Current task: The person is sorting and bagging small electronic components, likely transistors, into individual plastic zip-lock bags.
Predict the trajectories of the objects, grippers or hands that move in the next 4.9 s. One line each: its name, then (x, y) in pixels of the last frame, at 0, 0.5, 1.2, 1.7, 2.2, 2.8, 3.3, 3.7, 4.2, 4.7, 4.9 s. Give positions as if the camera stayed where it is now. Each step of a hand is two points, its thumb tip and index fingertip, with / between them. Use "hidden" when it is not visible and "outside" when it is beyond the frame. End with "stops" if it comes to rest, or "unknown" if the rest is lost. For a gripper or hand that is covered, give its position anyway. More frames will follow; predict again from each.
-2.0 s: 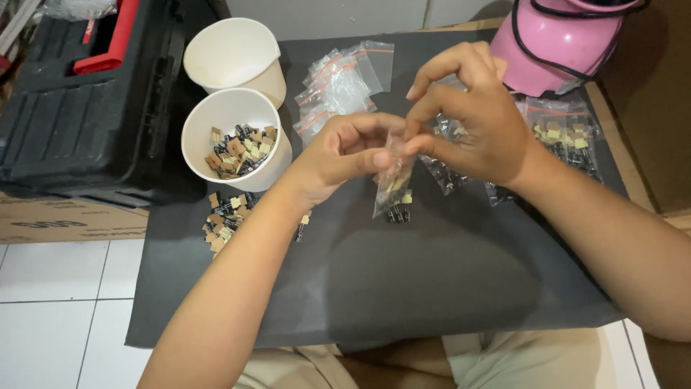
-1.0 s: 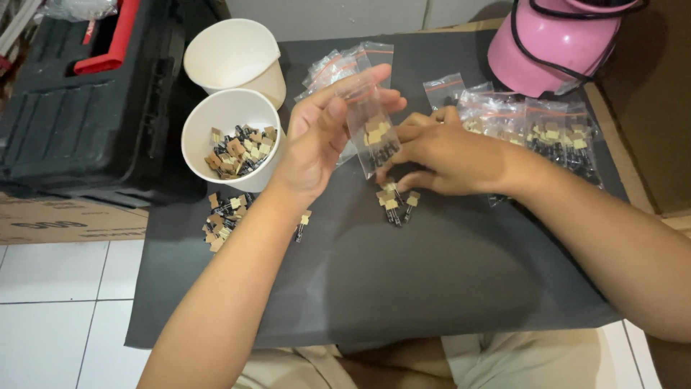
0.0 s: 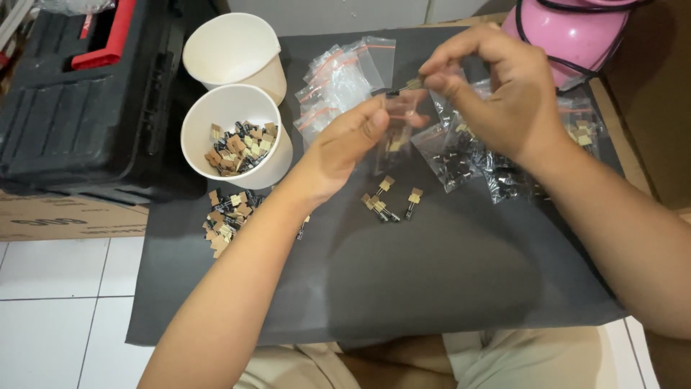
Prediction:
clear zip-lock bag of components: (395, 138) (403, 128) (400, 139) (397, 142) (397, 138) (369, 102) (349, 93) (353, 91) (372, 107) (398, 125) (399, 126)
small black component with tan tab: (383, 188) (383, 188) (383, 188) (383, 188) (383, 188) (383, 188) (383, 188) (397, 189) (423, 67) (410, 90) (409, 99)
left hand: (383, 115)/(419, 104) (394, 126)/(422, 106) (394, 126)/(424, 100) (397, 125)/(425, 102) (390, 115)/(420, 95) (353, 75)/(386, 59) (311, 59)/(360, 51) (323, 65)/(363, 46) (348, 85)/(382, 70) (384, 107)/(418, 101) (386, 109)/(420, 101)
right hand: (431, 80)/(436, 69) (415, 116)/(413, 95) (406, 127)/(404, 121) (407, 131)/(404, 130) (405, 126)/(400, 115) (401, 188)/(388, 180) (403, 184)/(389, 179) (407, 183)/(404, 186) (445, 59)/(443, 39) (433, 78)/(429, 67) (432, 83)/(425, 72)

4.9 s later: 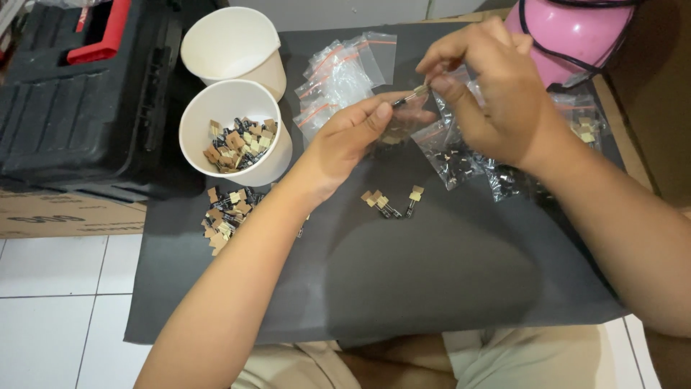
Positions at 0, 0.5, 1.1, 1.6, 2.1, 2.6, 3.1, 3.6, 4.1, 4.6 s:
clear zip-lock bag of components: (399, 124) (400, 130) (395, 137) (382, 133) (396, 125) (403, 129) (389, 125) (357, 101) (371, 97) (364, 96)
small black component with tan tab: (410, 96) (405, 112) hidden hidden hidden hidden hidden hidden hidden hidden
small black component with tan tab: (371, 201) (371, 201) (371, 201) (371, 201) (371, 201) (371, 201) (371, 201) (371, 201) (371, 201) (381, 189)
left hand: (386, 106)/(420, 98) (390, 115)/(418, 105) (391, 114)/(416, 109) (370, 102)/(402, 103) (385, 151)/(407, 89) (396, 139)/(415, 115) (384, 115)/(413, 93) (323, 66)/(373, 62) (338, 75)/(376, 56) (330, 67)/(379, 48)
right hand: (433, 80)/(426, 69) (417, 108)/(413, 80) (409, 113)/(403, 101) (413, 132)/(385, 89) (403, 117)/(396, 82) (407, 114)/(400, 87) (438, 67)/(450, 14) (394, 159)/(401, 156) (383, 183)/(387, 175) (382, 185)/(391, 185)

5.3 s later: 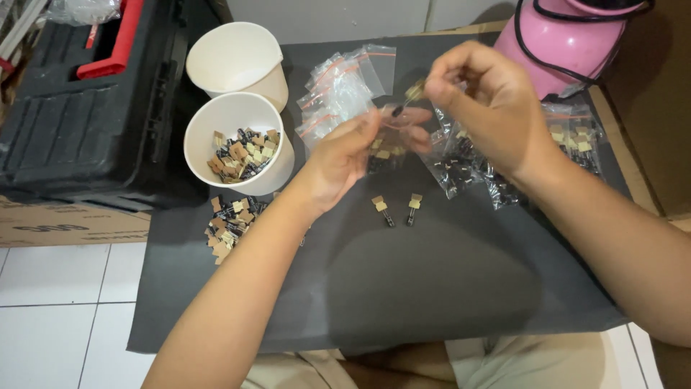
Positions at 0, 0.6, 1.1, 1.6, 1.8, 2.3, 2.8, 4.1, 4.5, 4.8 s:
clear zip-lock bag of components: (389, 143) (387, 150) (382, 146) (386, 152) (383, 150) (359, 121) (360, 119) (384, 134) (386, 143) (388, 148)
small black component with tan tab: (413, 207) (413, 207) (413, 207) (413, 207) (413, 207) (413, 207) (407, 211) (406, 92) (406, 122) (403, 131)
left hand: (375, 108)/(422, 117) (376, 113)/(411, 134) (368, 110)/(410, 123) (376, 117)/(402, 132) (372, 113)/(406, 121) (332, 88)/(378, 86) (333, 87)/(381, 79) (369, 106)/(413, 109) (379, 117)/(415, 127) (383, 120)/(421, 130)
right hand: (433, 92)/(433, 82) (415, 125)/(410, 124) (410, 115)/(399, 119) (406, 127)/(407, 147) (404, 126)/(397, 136) (418, 196)/(414, 197) (424, 208)/(412, 202) (427, 86)/(434, 65) (418, 116)/(420, 110) (415, 126)/(415, 120)

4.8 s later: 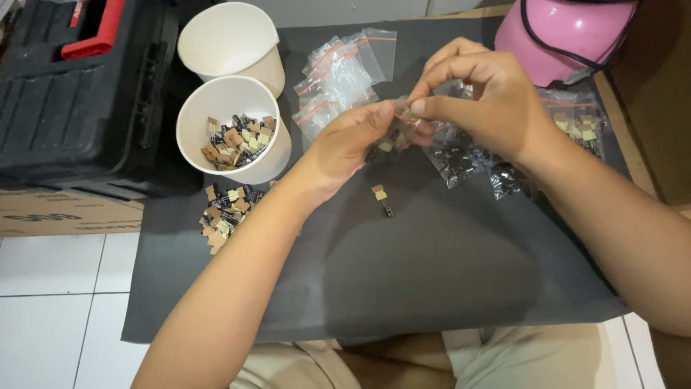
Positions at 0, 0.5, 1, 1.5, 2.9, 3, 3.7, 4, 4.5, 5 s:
clear zip-lock bag of components: (391, 134) (392, 135) (393, 134) (390, 137) (397, 83) (402, 70) (394, 73) (386, 95) (375, 133) (343, 90)
left hand: (386, 104)/(426, 115) (389, 105)/(425, 125) (388, 107)/(427, 119) (386, 105)/(427, 115) (386, 106)/(385, 87) (385, 101)/(386, 81) (388, 107)/(385, 96) (346, 74)/(387, 67) (340, 108)/(386, 77) (308, 65)/(351, 54)
right hand: (420, 111)/(420, 105) (420, 111)/(420, 103) (422, 112)/(419, 109) (409, 122)/(413, 116) (414, 101)/(417, 77) (420, 93)/(426, 64) (411, 112)/(410, 54) (410, 126)/(407, 59) (414, 155)/(403, 79) (393, 199)/(360, 171)

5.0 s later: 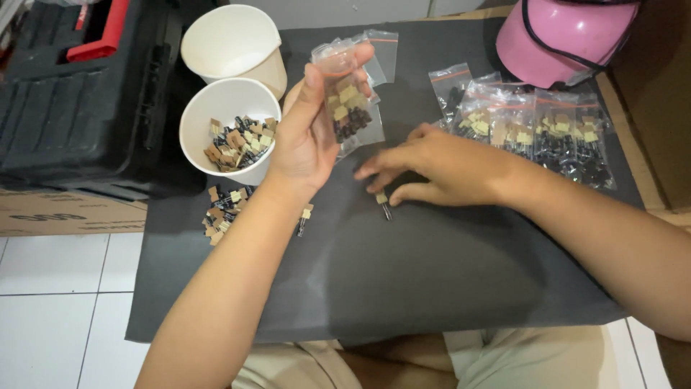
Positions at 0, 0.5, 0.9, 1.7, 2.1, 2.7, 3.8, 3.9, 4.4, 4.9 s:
clear zip-lock bag of components: (345, 95) (344, 87) (349, 92) (387, 139) (387, 135) (387, 137) (388, 135) (393, 129) (388, 100) (385, 107)
small black component with tan tab: (383, 204) (384, 206) (391, 177) (409, 113) hidden hidden hidden hidden hidden hidden
left hand: (311, 70)/(354, 60) (297, 60)/(364, 47) (310, 64)/(370, 52) (378, 98)/(428, 125) (370, 95)/(416, 114) (376, 95)/(424, 118) (392, 157)/(411, 102) (398, 151)/(414, 99) (394, 135)/(401, 89) (385, 136)/(400, 94)
right hand: (395, 202)/(363, 175) (392, 201)/(364, 191) (405, 126)/(399, 101) (420, 102)/(427, 73) (418, 102)/(413, 77) (403, 129)/(395, 81) (407, 120)/(412, 78) (413, 113)/(417, 69) (416, 105)/(428, 28) (411, 115)/(411, 44)

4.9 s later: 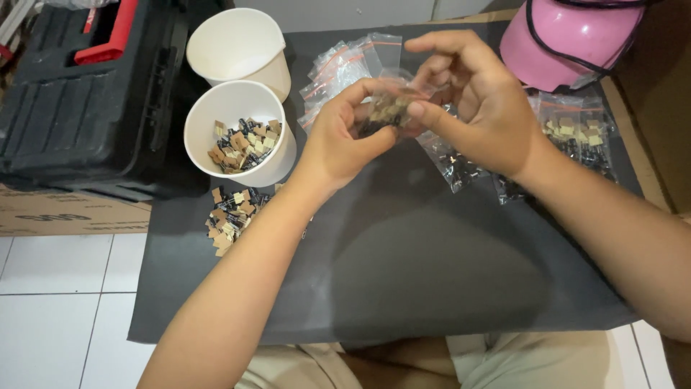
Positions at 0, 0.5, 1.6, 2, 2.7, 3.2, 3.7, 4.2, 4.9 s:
clear zip-lock bag of components: (389, 106) (396, 105) (392, 75) (399, 89) (399, 93) (391, 87) (395, 78) (395, 90) (397, 102)
left hand: (388, 136)/(403, 93) (397, 125)/(404, 113) (387, 114)/(384, 61) (399, 129)/(393, 77) (390, 114)/(390, 76) (386, 104)/(393, 75) (394, 122)/(394, 59) (387, 115)/(386, 77) (391, 100)/(390, 84)
right hand: (415, 115)/(416, 43) (421, 96)/(417, 67) (415, 106)/(404, 74) (414, 115)/(415, 98) (415, 120)/(402, 80) (415, 109)/(413, 68) (418, 105)/(415, 67) (411, 126)/(412, 70) (418, 107)/(417, 95)

